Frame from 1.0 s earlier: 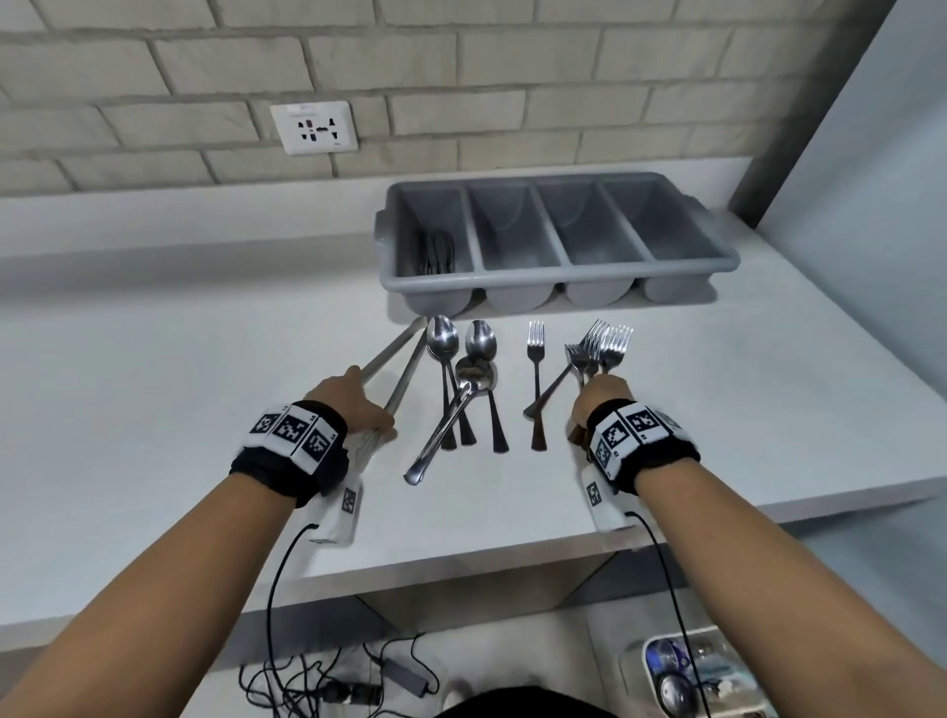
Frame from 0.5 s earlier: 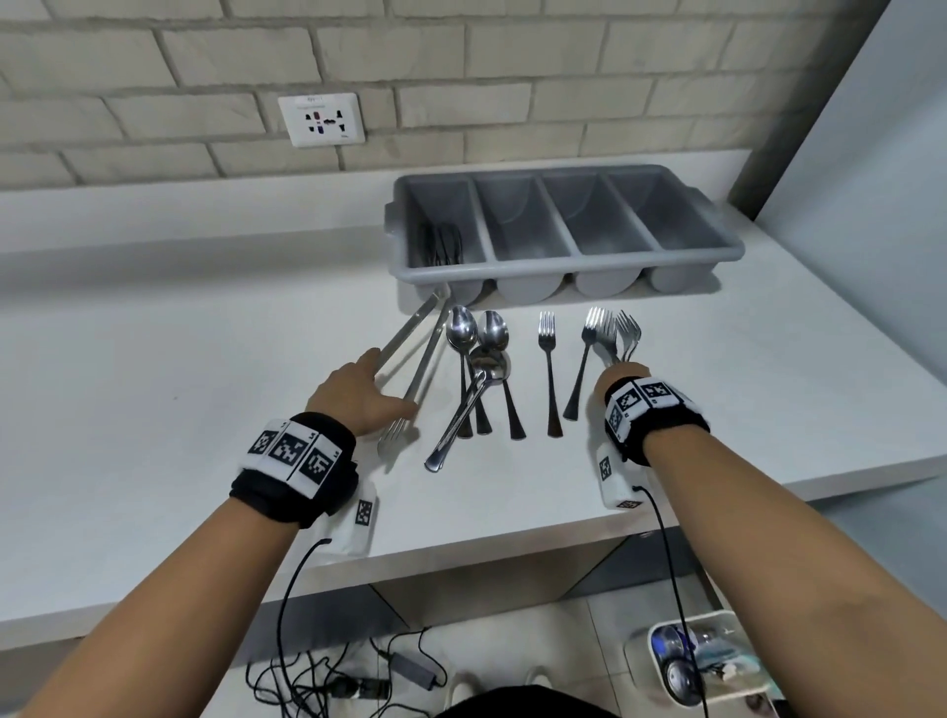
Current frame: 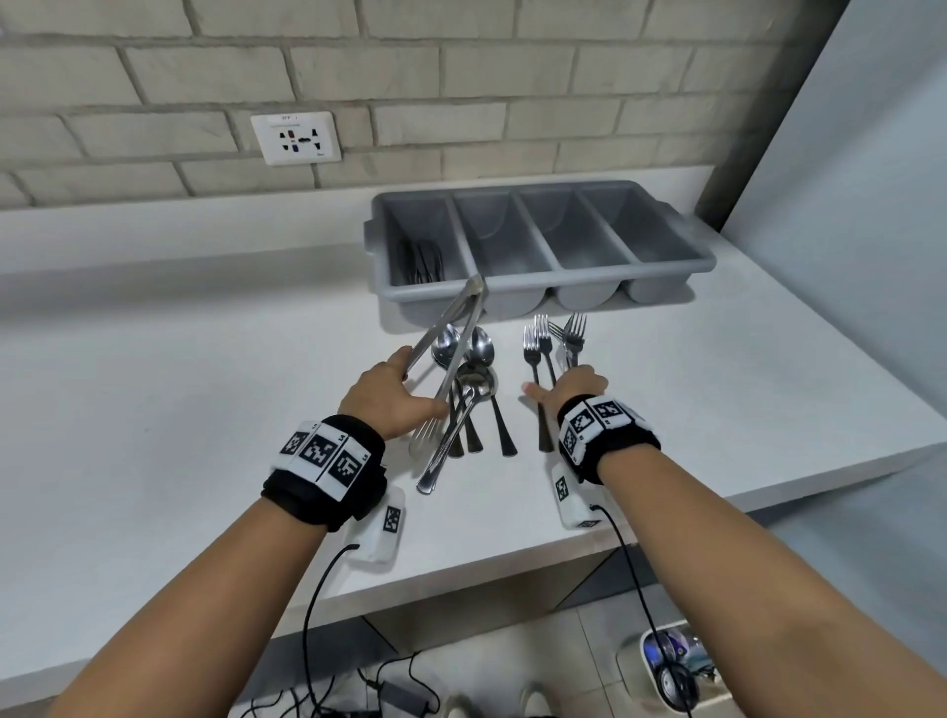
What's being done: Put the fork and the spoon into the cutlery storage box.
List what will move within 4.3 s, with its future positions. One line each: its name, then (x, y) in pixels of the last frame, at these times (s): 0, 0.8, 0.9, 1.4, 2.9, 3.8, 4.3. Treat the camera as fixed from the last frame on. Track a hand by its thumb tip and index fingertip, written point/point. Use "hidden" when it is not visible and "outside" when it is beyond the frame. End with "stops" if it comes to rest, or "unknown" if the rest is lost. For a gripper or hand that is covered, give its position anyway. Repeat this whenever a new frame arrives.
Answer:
metal tongs: (445, 346) (471, 324) (473, 321) (478, 303) (489, 242) (512, 237) (497, 242)
bunch of metal forks: (559, 360) (534, 364) (533, 362) (530, 354) (569, 215) (561, 227) (561, 243)
left hand: (444, 407)/(418, 350) (474, 382)/(450, 334) (473, 379)/(451, 333) (494, 347)/(457, 315) (530, 248)/(492, 263) (512, 230)/(509, 223) (489, 412)/(456, 404)
right hand: (529, 385)/(577, 381) (551, 395)/(566, 394) (537, 398)/(563, 394) (566, 388)/(562, 386) (585, 234)/(589, 238) (572, 229)/(561, 216) (500, 339)/(483, 338)

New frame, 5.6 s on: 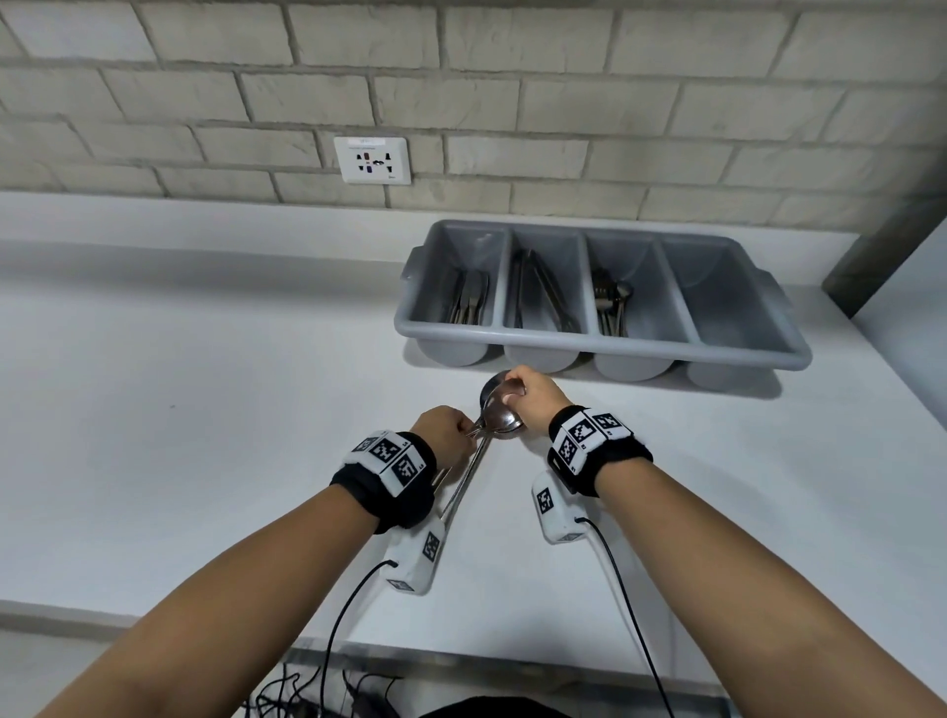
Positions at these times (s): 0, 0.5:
bunch of metal spoons: (481, 435) (500, 399)
left hand: (468, 437)/(471, 440) (501, 426)/(505, 407)
right hand: (509, 395)/(504, 382) (544, 364)/(539, 336)

